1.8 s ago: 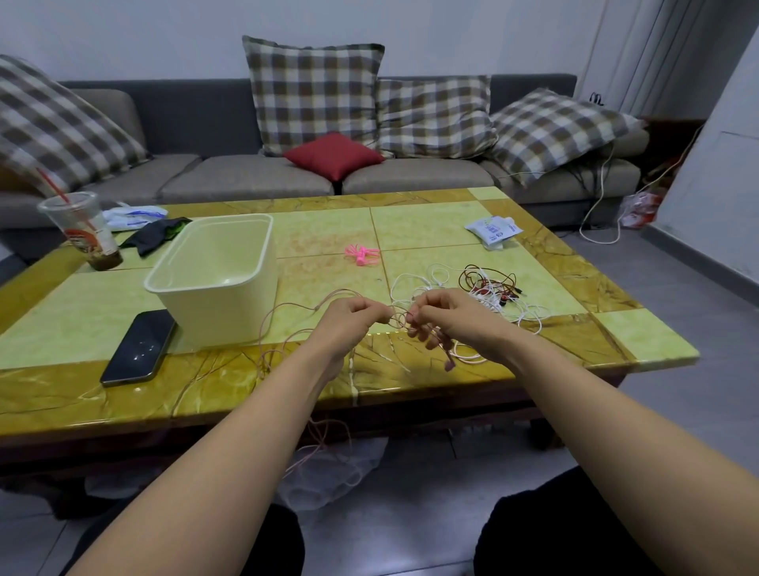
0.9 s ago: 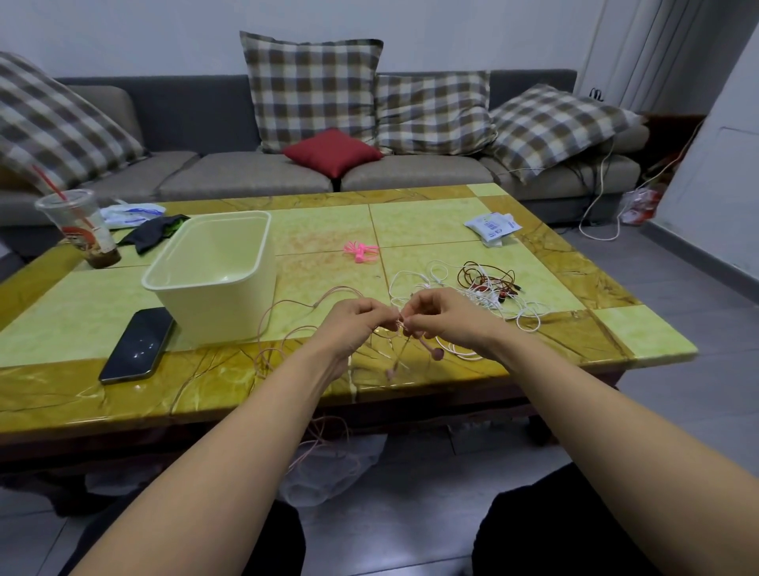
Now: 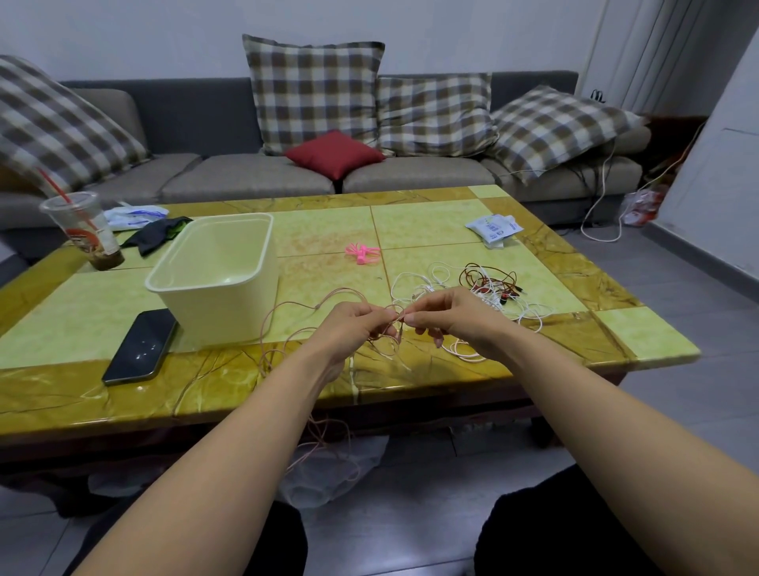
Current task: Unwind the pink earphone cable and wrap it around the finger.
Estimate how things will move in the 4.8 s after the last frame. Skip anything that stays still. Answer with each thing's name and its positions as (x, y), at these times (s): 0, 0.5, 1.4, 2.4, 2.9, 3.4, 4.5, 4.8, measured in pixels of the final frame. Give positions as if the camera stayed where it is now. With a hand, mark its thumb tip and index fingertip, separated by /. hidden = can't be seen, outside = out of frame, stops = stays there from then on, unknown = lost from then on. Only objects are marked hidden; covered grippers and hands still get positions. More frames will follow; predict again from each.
left hand: (396, 310)/(400, 322) (395, 312)/(398, 319) (386, 310)/(395, 319) (389, 313)/(405, 324) (383, 318)/(407, 315) (385, 332)/(397, 331) (385, 318)/(392, 320) (390, 317)/(392, 318)
right hand: (404, 320)/(402, 321) (418, 333)/(410, 340) (419, 310)/(400, 308) (404, 321)/(393, 308) (422, 313)/(413, 305) (454, 302)/(436, 303) (403, 347)/(390, 336) (405, 315)/(400, 338)

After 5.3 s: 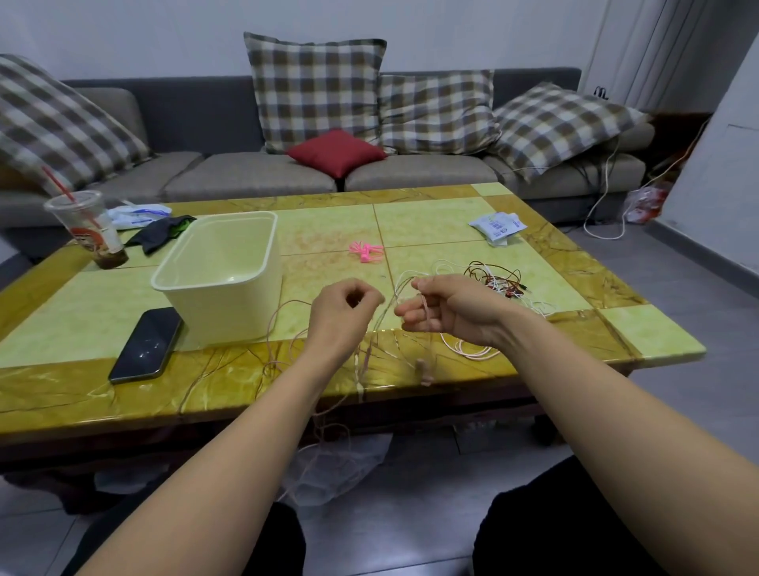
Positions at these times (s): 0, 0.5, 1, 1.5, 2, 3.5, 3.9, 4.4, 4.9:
pink earphone cable: (384, 311) (384, 317) (356, 333) (360, 319) (373, 306) (374, 294) (384, 313) (380, 314) (369, 316)
left hand: (375, 290)/(382, 299) (379, 320)/(385, 343) (353, 286)/(358, 308) (319, 259)/(335, 254) (369, 281)/(379, 312) (346, 257)/(357, 270) (375, 282)/(379, 316) (367, 296)/(376, 323) (353, 269)/(371, 282)
right hand: (413, 284)/(411, 286) (426, 272)/(421, 279) (369, 297)/(364, 317) (377, 312)/(369, 333) (389, 279)/(385, 295) (387, 297)/(388, 315) (406, 275)/(403, 288) (399, 287)/(399, 301) (377, 320)/(379, 340)

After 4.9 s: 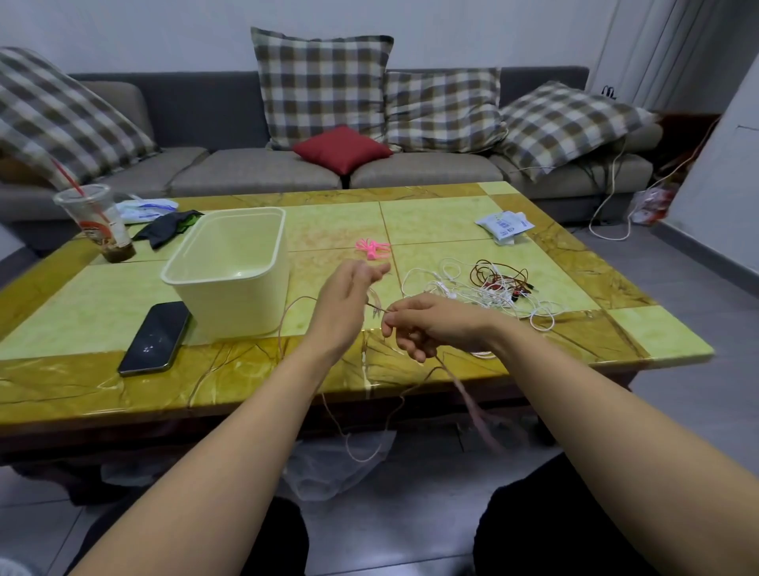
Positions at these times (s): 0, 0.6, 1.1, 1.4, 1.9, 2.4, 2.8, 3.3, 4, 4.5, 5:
pink earphone cable: (379, 312) (391, 303) (385, 298) (382, 292) (395, 305) (376, 322) (380, 287) (396, 324) (378, 314) (376, 317) (379, 295)
left hand: (363, 266)/(382, 279) (331, 283)/(329, 303) (380, 287)/(380, 312) (345, 247)/(361, 255) (391, 286)/(390, 307) (356, 281)/(352, 291) (356, 260)/(364, 271) (391, 306)/(389, 325) (344, 277)/(342, 297) (348, 265)/(344, 286) (327, 264)/(332, 289)
right hand: (387, 317)/(389, 337) (450, 307)/(445, 324) (401, 278)/(396, 294) (398, 297)/(392, 321) (403, 300)/(409, 313) (423, 347)/(404, 328) (404, 288)/(403, 312) (405, 315)/(398, 331) (429, 364)/(443, 376) (419, 304)/(396, 297) (399, 292)/(418, 319)

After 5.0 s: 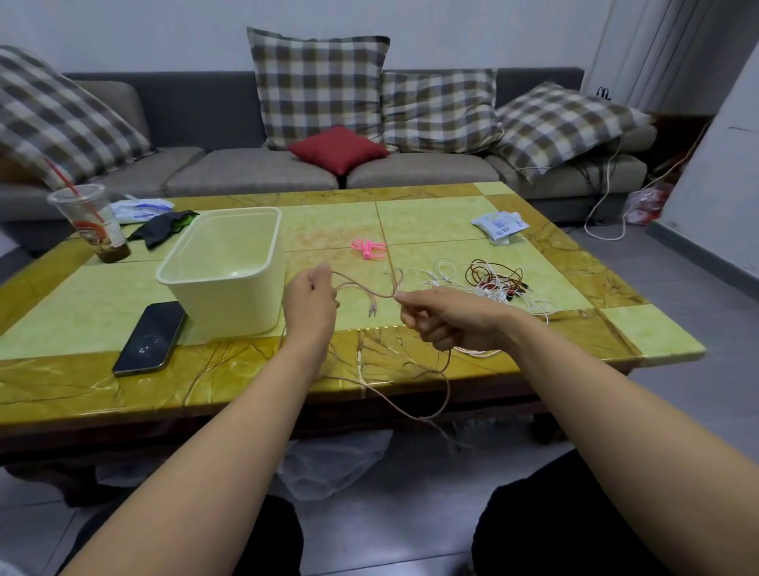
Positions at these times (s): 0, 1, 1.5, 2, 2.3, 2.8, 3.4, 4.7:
pink earphone cable: (374, 295) (394, 304) (395, 312) (372, 306) (400, 320) (390, 311) (374, 304) (378, 295)
left hand: (322, 263)/(327, 288) (379, 271)/(379, 290) (389, 299)/(391, 325) (349, 258)/(366, 272) (393, 306)/(387, 319) (378, 305)/(367, 318) (366, 283)/(351, 302) (379, 274)/(366, 300)
right hand: (394, 291)/(413, 318) (403, 279)/(402, 298) (415, 289)/(417, 304) (389, 333)/(393, 350) (412, 308)/(399, 332) (435, 317)/(432, 329) (422, 342)/(407, 314) (390, 292)/(381, 295)

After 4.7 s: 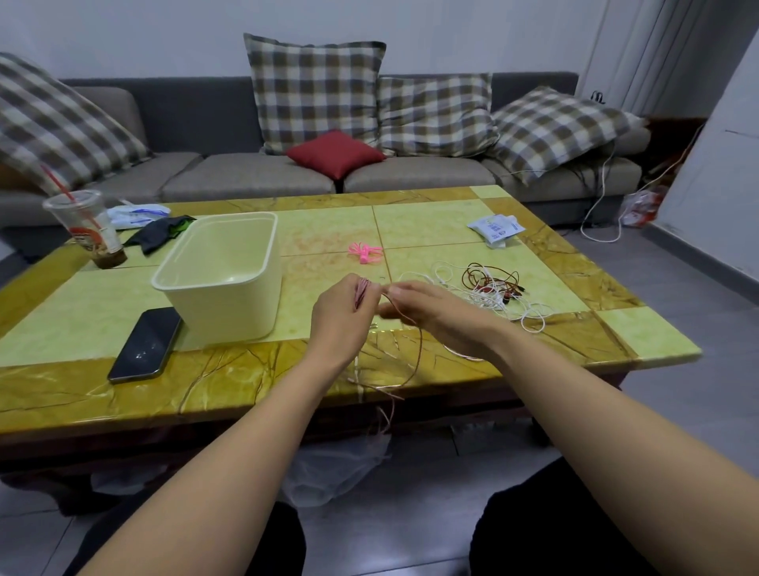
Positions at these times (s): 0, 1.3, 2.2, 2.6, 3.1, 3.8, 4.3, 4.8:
pink earphone cable: (374, 299) (355, 275) (367, 282) (366, 275) (374, 285) (326, 272) (394, 298) (361, 308)
left hand: (374, 279)/(362, 305) (332, 241)/(350, 250) (360, 261)/(361, 282) (347, 258)/(349, 276) (358, 265)/(358, 284) (303, 247)/(312, 254) (385, 277)/(393, 307) (347, 261)/(362, 281)
right hand: (386, 297)/(377, 299) (386, 304)/(388, 325) (398, 277)/(384, 298) (407, 271)/(407, 291) (421, 341)/(403, 313) (390, 313)/(403, 337) (414, 262)/(415, 281) (385, 318)/(389, 340)

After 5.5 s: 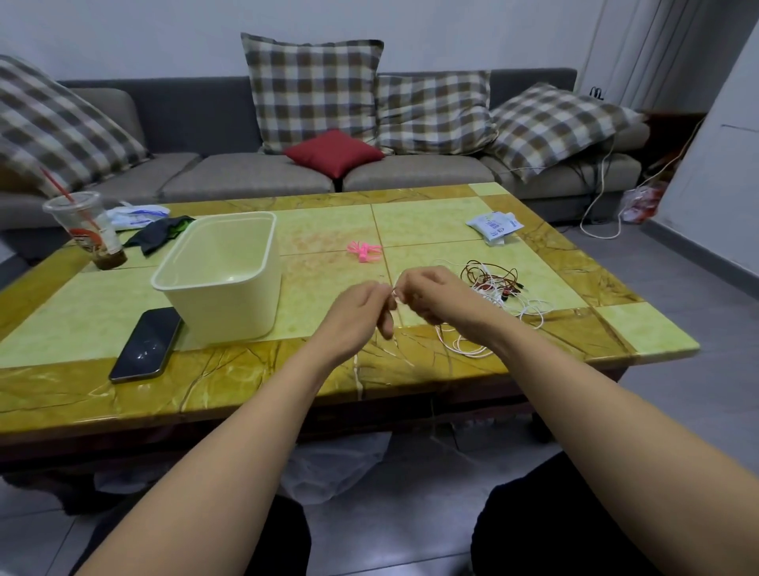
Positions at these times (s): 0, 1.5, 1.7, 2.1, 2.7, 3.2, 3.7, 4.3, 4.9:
pink earphone cable: (394, 297) (399, 298) (388, 284) (384, 294) (376, 306) (379, 286) (372, 290) (376, 313) (375, 322)
left hand: (385, 279)/(393, 307) (390, 273)/(395, 296) (374, 263)/(380, 279) (373, 268)/(381, 281) (378, 268)/(377, 293) (368, 257)/(383, 265) (377, 287)/(385, 311) (384, 287)/(390, 302) (385, 296)/(395, 310)
right hand: (403, 286)/(403, 304) (407, 280)/(409, 295) (401, 290)/(397, 306) (401, 290)/(375, 306) (386, 290)/(380, 313) (393, 279)/(381, 301) (380, 311)/(383, 330) (390, 286)/(368, 279) (387, 307)/(377, 314)

